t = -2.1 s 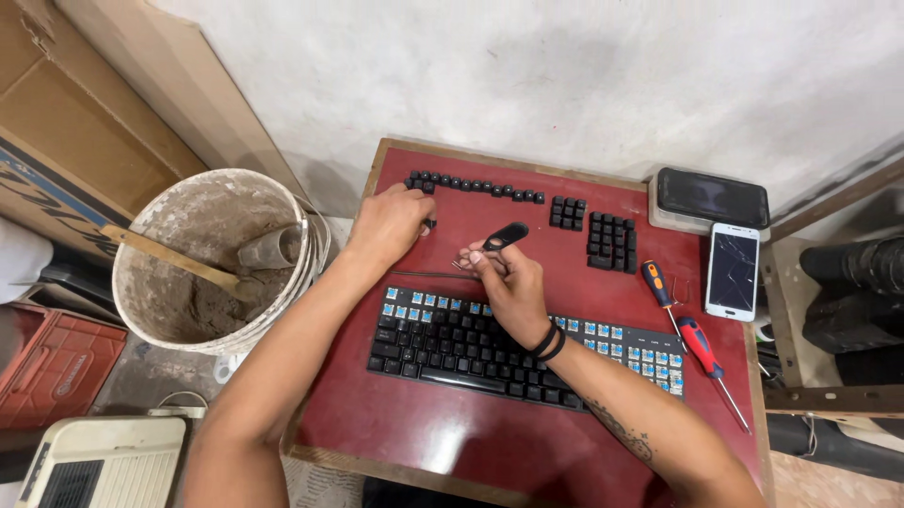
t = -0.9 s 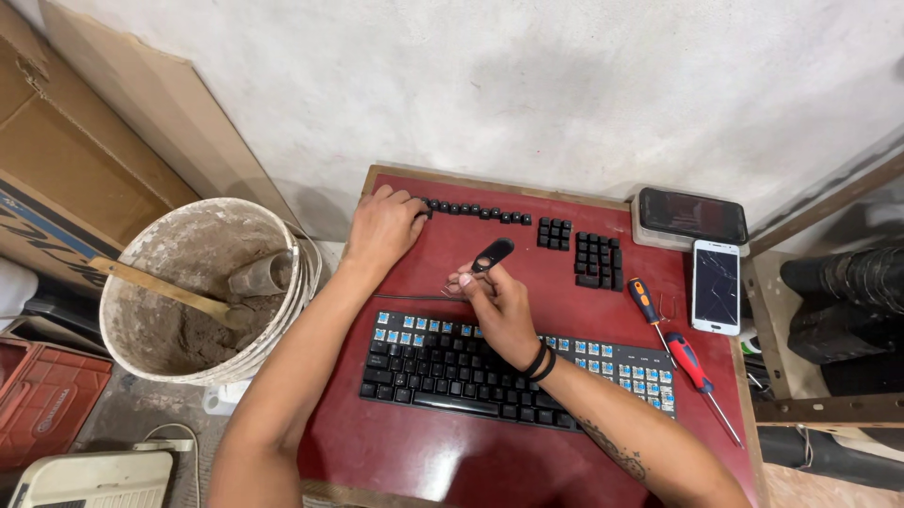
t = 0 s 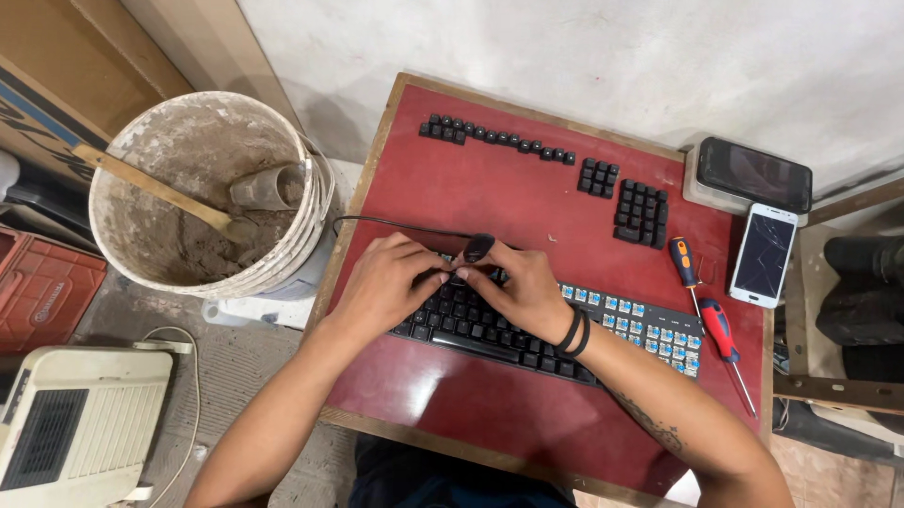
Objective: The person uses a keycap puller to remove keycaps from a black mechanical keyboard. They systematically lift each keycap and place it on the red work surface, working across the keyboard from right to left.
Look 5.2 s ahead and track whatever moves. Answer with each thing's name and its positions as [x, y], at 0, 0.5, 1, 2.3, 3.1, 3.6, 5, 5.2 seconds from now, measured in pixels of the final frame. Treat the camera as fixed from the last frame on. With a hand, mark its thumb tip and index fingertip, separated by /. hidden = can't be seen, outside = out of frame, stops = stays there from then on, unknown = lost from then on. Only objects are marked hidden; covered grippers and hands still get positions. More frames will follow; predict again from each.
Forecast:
black-handled wire keycap puller: [476, 251] [489, 259] [491, 255] [534, 220] [530, 224] [534, 213] [529, 240] [534, 240]
black keycap: hidden hidden [462, 273] [454, 194] [466, 160] [474, 141] stops
left hand: [442, 277]/[446, 268] [439, 280]/[437, 269] [457, 277]/[457, 262] [451, 206]/[452, 199] [472, 151]/[469, 143] [472, 177]/[470, 168] [479, 280]/[483, 257] [477, 276]/[484, 257]
right hand: [464, 267]/[461, 251] [472, 262]/[465, 256] [474, 260]/[469, 252] [515, 231]/[515, 219] [510, 236]/[511, 223] [519, 225]/[517, 212] [504, 253]/[503, 243] [510, 251]/[506, 243]

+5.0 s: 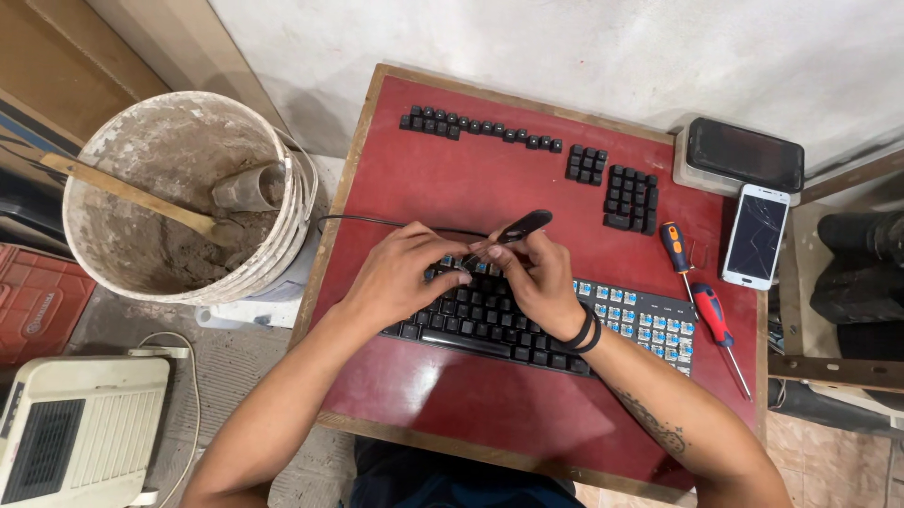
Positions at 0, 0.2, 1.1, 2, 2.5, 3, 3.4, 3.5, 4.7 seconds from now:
black-handled wire keycap puller: [513, 233] [518, 232] [530, 224] [516, 235] [531, 227] [544, 216] [542, 219] [542, 220] [485, 268]
black keycap: [469, 262] [471, 260] [479, 254] [485, 249] [494, 244] [452, 174] [473, 144] [473, 144] [468, 135]
left hand: [464, 275]/[467, 252] [462, 271]/[468, 251] [461, 273]/[455, 280] [477, 264]/[473, 252] [481, 252]/[482, 241] [450, 184]/[447, 173] [468, 152]/[465, 145] [467, 146]/[464, 139] [459, 274]/[461, 270]
right hand: [488, 247]/[486, 236] [494, 244]/[490, 237] [506, 235]/[501, 230] [501, 243]/[499, 231] [514, 236]/[513, 225] [524, 226]/[524, 215] [522, 231]/[521, 220] [522, 231]/[521, 220] [479, 275]/[470, 263]

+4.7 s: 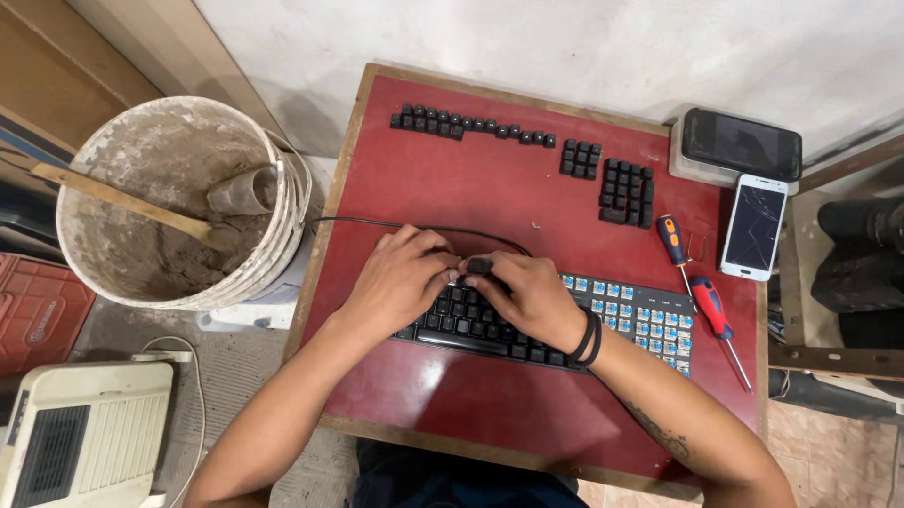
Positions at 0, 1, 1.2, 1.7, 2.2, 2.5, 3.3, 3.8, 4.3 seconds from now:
black-handled wire keycap puller: [477, 267] [506, 254] [514, 253] [546, 223] [541, 229] [540, 229] [521, 233] [496, 278] [530, 254]
black keycap: hidden [474, 268] [457, 268] [479, 233] [477, 157] [476, 151] [471, 133] stops
left hand: [452, 273]/[455, 269] [478, 277]/[483, 237] [484, 278]/[480, 231] [472, 245]/[473, 234] [472, 164]/[470, 158] [471, 142]/[468, 136] [468, 264]/[470, 259] [469, 272]/[468, 263] [472, 271]/[472, 260]
right hand: [471, 274]/[462, 261] [491, 257]/[484, 248] [496, 256]/[490, 244] [528, 233]/[523, 222] [523, 238]/[519, 227] [523, 239]/[519, 229] [509, 249]/[502, 227] [494, 278]/[482, 270] [507, 261]/[500, 255]

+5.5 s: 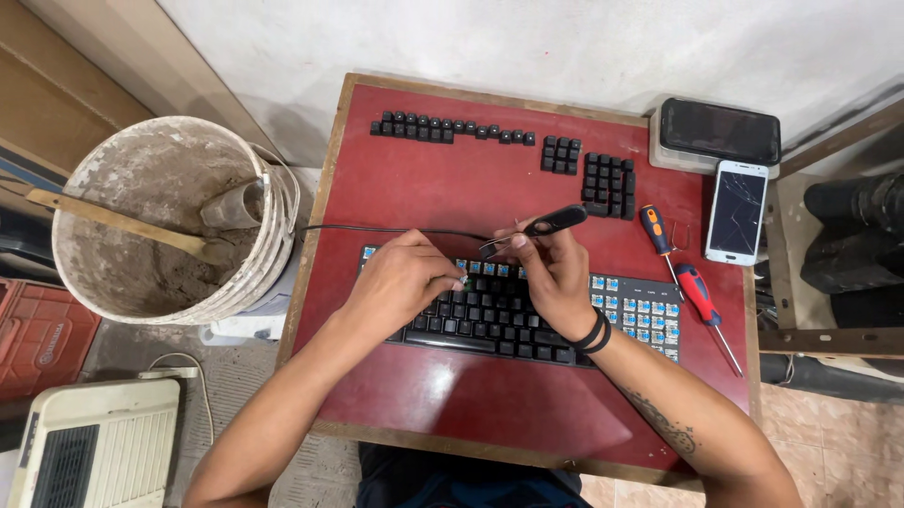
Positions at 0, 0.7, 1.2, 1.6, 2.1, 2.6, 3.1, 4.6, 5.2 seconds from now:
black-handled wire keycap puller: [541, 227] [536, 228] [517, 242] [519, 246] [539, 228] [532, 233] [536, 231] [525, 259] [545, 247]
black keycap: [487, 250] [486, 250] [473, 253] [457, 256] [473, 242] [466, 171] hidden [461, 138] [461, 138]
left hand: [456, 282]/[457, 276] [467, 275]/[458, 281] [467, 269]/[466, 252] [479, 267]/[471, 253] [472, 254]/[473, 239] [461, 177]/[459, 174] [460, 146]/[457, 138] [467, 278]/[470, 272] [489, 273]/[495, 255]
right hand: [519, 235]/[518, 229] [514, 236]/[511, 230] [502, 245]/[500, 235] [502, 249]/[498, 237] [519, 238]/[515, 225] [517, 242]/[514, 232] [516, 241]/[513, 229] [505, 265]/[494, 262] [517, 254]/[509, 250]

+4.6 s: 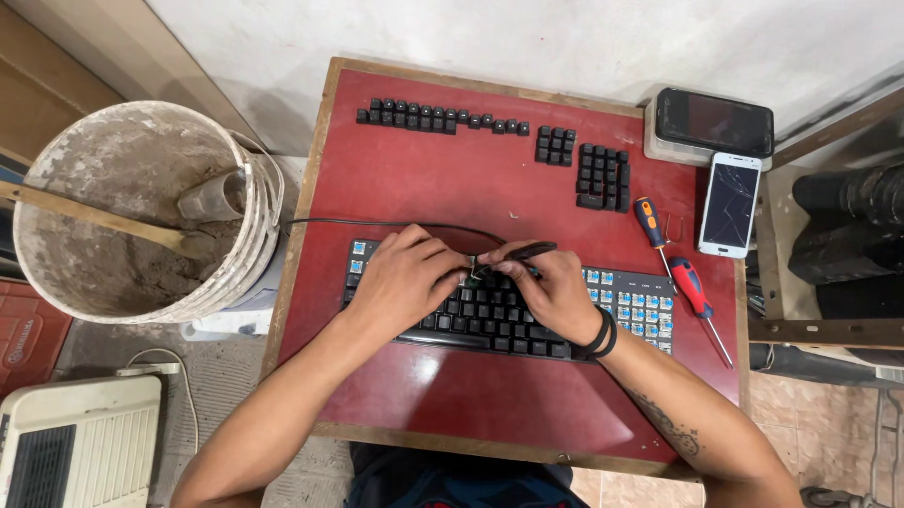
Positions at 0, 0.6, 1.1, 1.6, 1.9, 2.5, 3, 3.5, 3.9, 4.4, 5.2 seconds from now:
black-handled wire keycap puller: [520, 254] [541, 242] [545, 243] [559, 228] [557, 227] [555, 229] [555, 229] [556, 227] [560, 227] [541, 241] [549, 241]
black keycap: [477, 277] [487, 265] [489, 264] [484, 262] [498, 252] [498, 254] [499, 252] [499, 251] [502, 250] [492, 255] [505, 247]
left hand: [460, 273]/[463, 267] [483, 268]/[489, 250] [479, 269]/[493, 250] [476, 270]/[478, 255] [472, 281]/[473, 275] [468, 283]/[466, 271] [469, 284]/[463, 277] [467, 272]/[469, 271] [462, 274]/[468, 271] [481, 267]/[482, 245] [503, 260]/[494, 236]
right hand: [499, 260]/[488, 258] [512, 249]/[504, 245] [523, 250]/[513, 245] [535, 238]/[523, 236] [535, 237]/[524, 234] [531, 239]/[522, 235] [529, 238]/[520, 235] [531, 236]/[522, 233] [537, 235]/[526, 231] [520, 242]/[517, 233] [528, 241]/[524, 233]

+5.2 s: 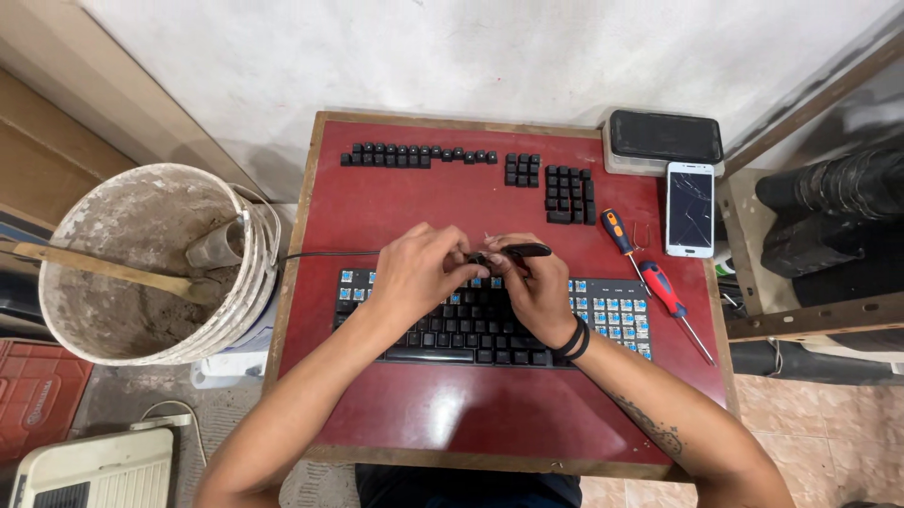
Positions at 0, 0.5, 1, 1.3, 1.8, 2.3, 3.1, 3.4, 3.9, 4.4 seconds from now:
black-handled wire keycap puller: [514, 251] [523, 242] [526, 234] [530, 233] [529, 235] [526, 239] [534, 227] [492, 242] [472, 287] [503, 269]
black keycap: [473, 260] [482, 257] [478, 249] [460, 240] [442, 211] [447, 194] [437, 172] [433, 163] stops
left hand: [476, 274]/[465, 252] [483, 273]/[471, 261] [473, 262]/[469, 249] [452, 246]/[453, 241] [434, 227]/[437, 208] [444, 198]/[439, 196] [437, 184]/[431, 176] [450, 278]/[452, 271] [452, 296]/[449, 295] [464, 304]/[460, 283]
right hand: [495, 253]/[490, 247] [502, 248]/[498, 241] [505, 242]/[500, 235] [508, 240]/[505, 233] [506, 242]/[504, 237] [502, 246]/[499, 240] [510, 242]/[502, 228] [486, 262]/[483, 233] [468, 290]/[463, 282] [487, 277]/[484, 270]

